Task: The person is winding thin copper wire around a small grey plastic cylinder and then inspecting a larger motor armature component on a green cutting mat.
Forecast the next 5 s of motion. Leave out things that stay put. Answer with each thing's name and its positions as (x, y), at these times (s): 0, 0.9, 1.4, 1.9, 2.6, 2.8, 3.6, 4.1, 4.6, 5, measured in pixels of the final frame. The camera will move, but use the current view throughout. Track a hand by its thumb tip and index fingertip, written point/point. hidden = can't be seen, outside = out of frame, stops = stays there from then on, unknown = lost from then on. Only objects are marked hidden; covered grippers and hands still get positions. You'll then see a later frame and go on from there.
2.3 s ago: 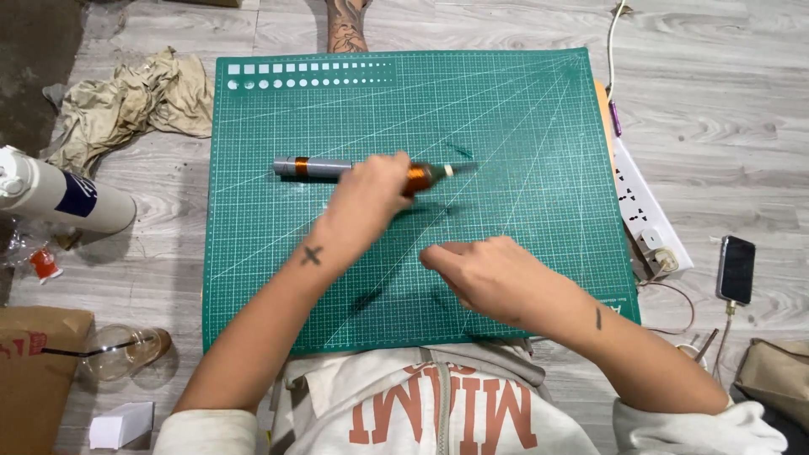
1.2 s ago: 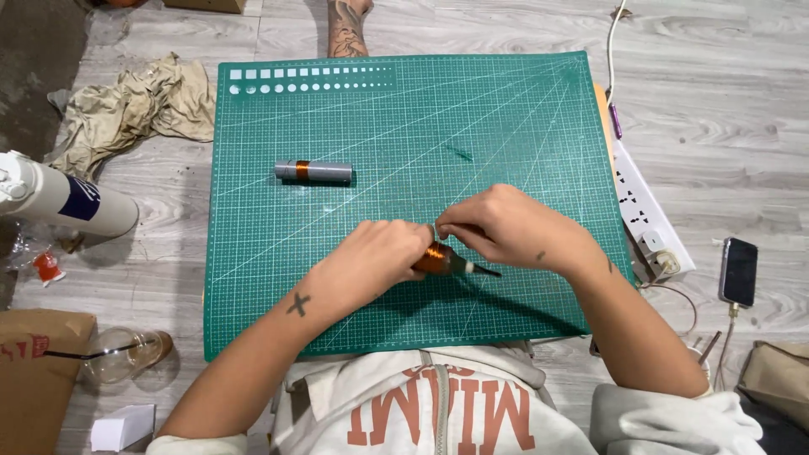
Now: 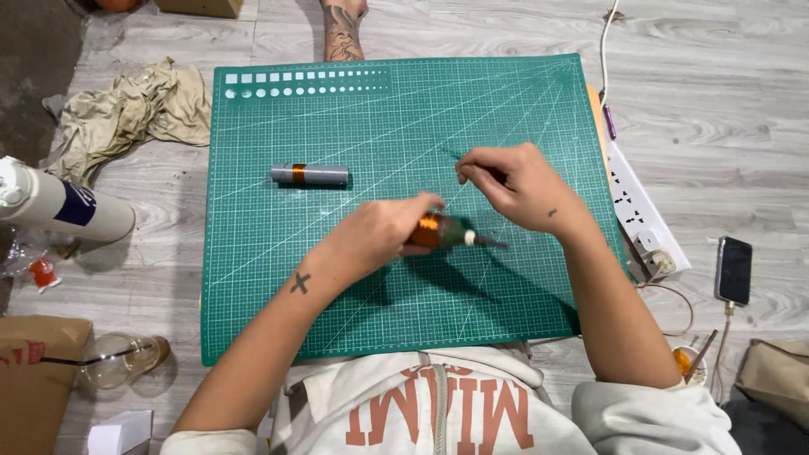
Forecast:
copper-wound motor armature: (421, 230) (375, 163) (387, 169) (393, 179) (396, 185) stops
left hand: (424, 253)/(434, 202) (406, 162)/(399, 161) (424, 168)/(412, 170) (431, 182)/(420, 181) (437, 196)/(422, 189) stops
right hand: (468, 168)/(462, 183) (497, 204)/(473, 184) (528, 140)/(451, 155) (464, 157)/(459, 145) (523, 130)/(514, 125) (526, 131)/(520, 146) (523, 129)/(529, 163) (512, 133)/(515, 146) (508, 137)/(501, 136) (501, 159)/(488, 106)

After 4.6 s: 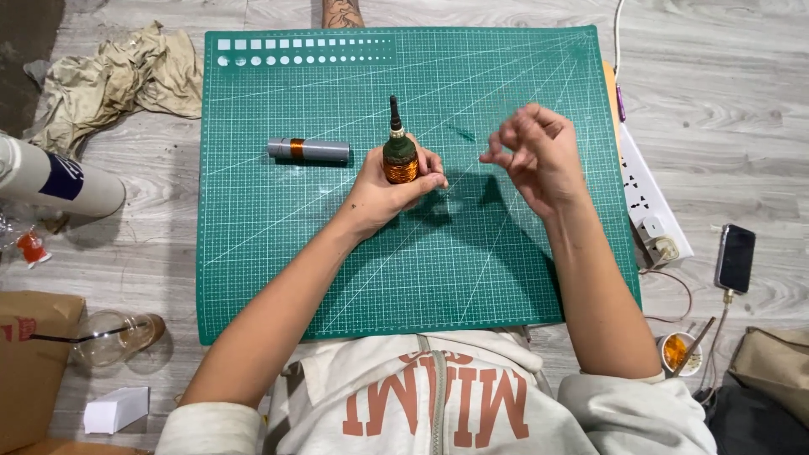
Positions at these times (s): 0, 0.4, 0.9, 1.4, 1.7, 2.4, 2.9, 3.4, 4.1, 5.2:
copper-wound motor armature: (401, 168) (402, 166) (403, 167) (386, 159) (401, 151) (433, 176) (409, 167) (403, 163) (431, 201) (440, 223)
left hand: (444, 180)/(428, 173) (443, 180)/(427, 172) (445, 180)/(429, 173) (430, 170)/(417, 164) (433, 167)/(423, 157) (420, 189)/(434, 171) (403, 183)/(414, 170) (395, 181)/(408, 178) (420, 201)/(433, 187) (419, 205)/(433, 204)
right hand: (520, 118)/(512, 116) (512, 141)/(500, 83) (520, 127)/(490, 87) (557, 162)/(556, 185) (556, 243)/(555, 212) (454, 227)/(447, 235) (453, 215)/(440, 225) (460, 225)/(445, 228) (468, 177)/(465, 189) (475, 190)/(449, 195)

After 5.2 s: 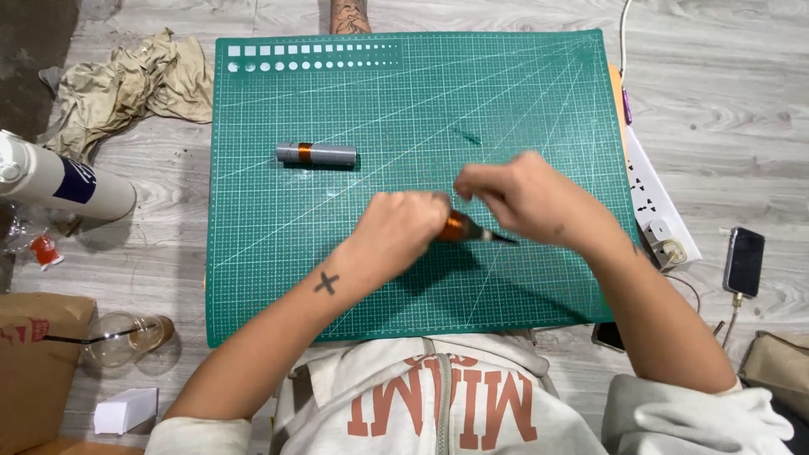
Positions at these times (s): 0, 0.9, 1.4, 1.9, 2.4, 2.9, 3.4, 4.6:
copper-wound motor armature: (442, 225) (445, 218) (449, 229) (422, 196) (405, 199) (441, 236) (442, 251) (424, 218)
left hand: (422, 207)/(435, 206) (416, 208)/(434, 200) (419, 222)/(437, 209) (402, 201)/(417, 190) (384, 209)/(402, 195) (416, 231)/(434, 220) (415, 239)/(433, 233) (402, 227)/(424, 212)
right hand: (478, 192)/(452, 197) (487, 180)/(470, 192) (476, 182)/(478, 197) (463, 241)/(457, 250) (443, 257)/(422, 268) (470, 210)/(456, 224) (478, 209)/(465, 216) (466, 198)/(458, 210)

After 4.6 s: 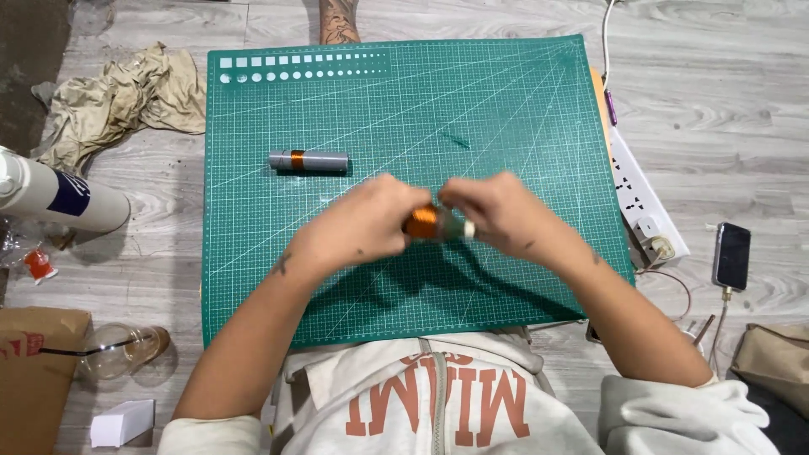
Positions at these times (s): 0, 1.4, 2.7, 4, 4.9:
copper-wound motor armature: (417, 221) (419, 190) (400, 152) (402, 158) (406, 160)
left hand: (396, 230)/(417, 215) (413, 205)/(426, 191) (386, 139)/(424, 137) (386, 148)/(424, 141) (402, 154)/(430, 154)
right hand: (457, 200)/(449, 212) (470, 213)/(464, 225) (447, 143)/(456, 119) (428, 160)/(421, 166) (426, 161)/(428, 157)

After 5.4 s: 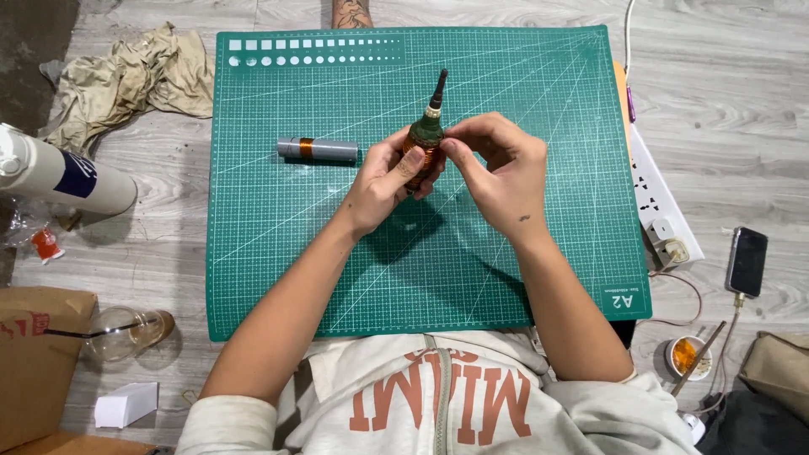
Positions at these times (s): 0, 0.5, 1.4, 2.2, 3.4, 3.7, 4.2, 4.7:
copper-wound motor armature: (421, 152) (431, 160) (402, 126) (429, 170) (420, 130) (424, 134) (424, 139) (412, 130)
left hand: (421, 146)/(444, 150) (435, 146)/(457, 154) (386, 105)/(424, 114) (453, 180)/(425, 170) (411, 128)/(436, 123) (409, 128)/(440, 125) (408, 135)/(446, 127) (398, 127)/(432, 115)
right hand: (446, 138)/(448, 136) (482, 69)/(480, 71) (382, 200)/(371, 166) (439, 172)/(426, 146) (455, 117)/(451, 97) (483, 95)/(460, 90) (511, 86)/(506, 99) (523, 108)/(526, 66)

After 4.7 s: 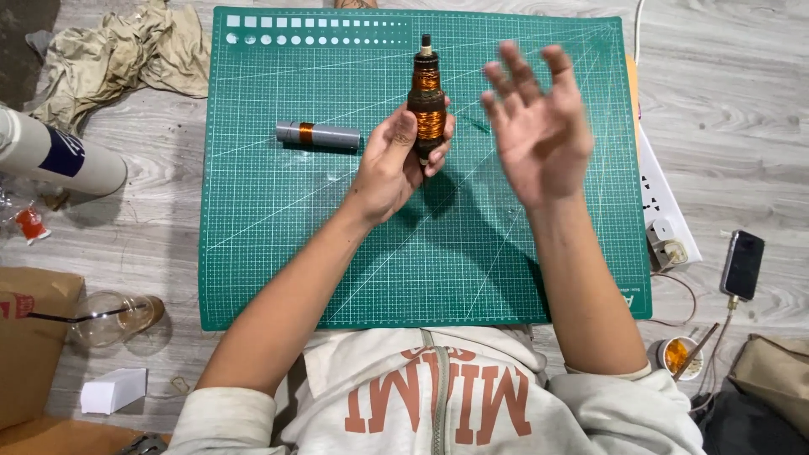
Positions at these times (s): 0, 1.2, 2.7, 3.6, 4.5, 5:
left hand: (413, 113)/(448, 101) (413, 105)/(441, 102) (420, 119)/(443, 102) (430, 122)/(442, 100) (436, 121)/(441, 93) (427, 116)/(440, 100)
right hand: (547, 97)/(552, 52) (498, 100)/(485, 93) (467, 115)/(456, 114) (454, 131)/(454, 120) (451, 120)/(454, 121) (451, 114)/(454, 115)

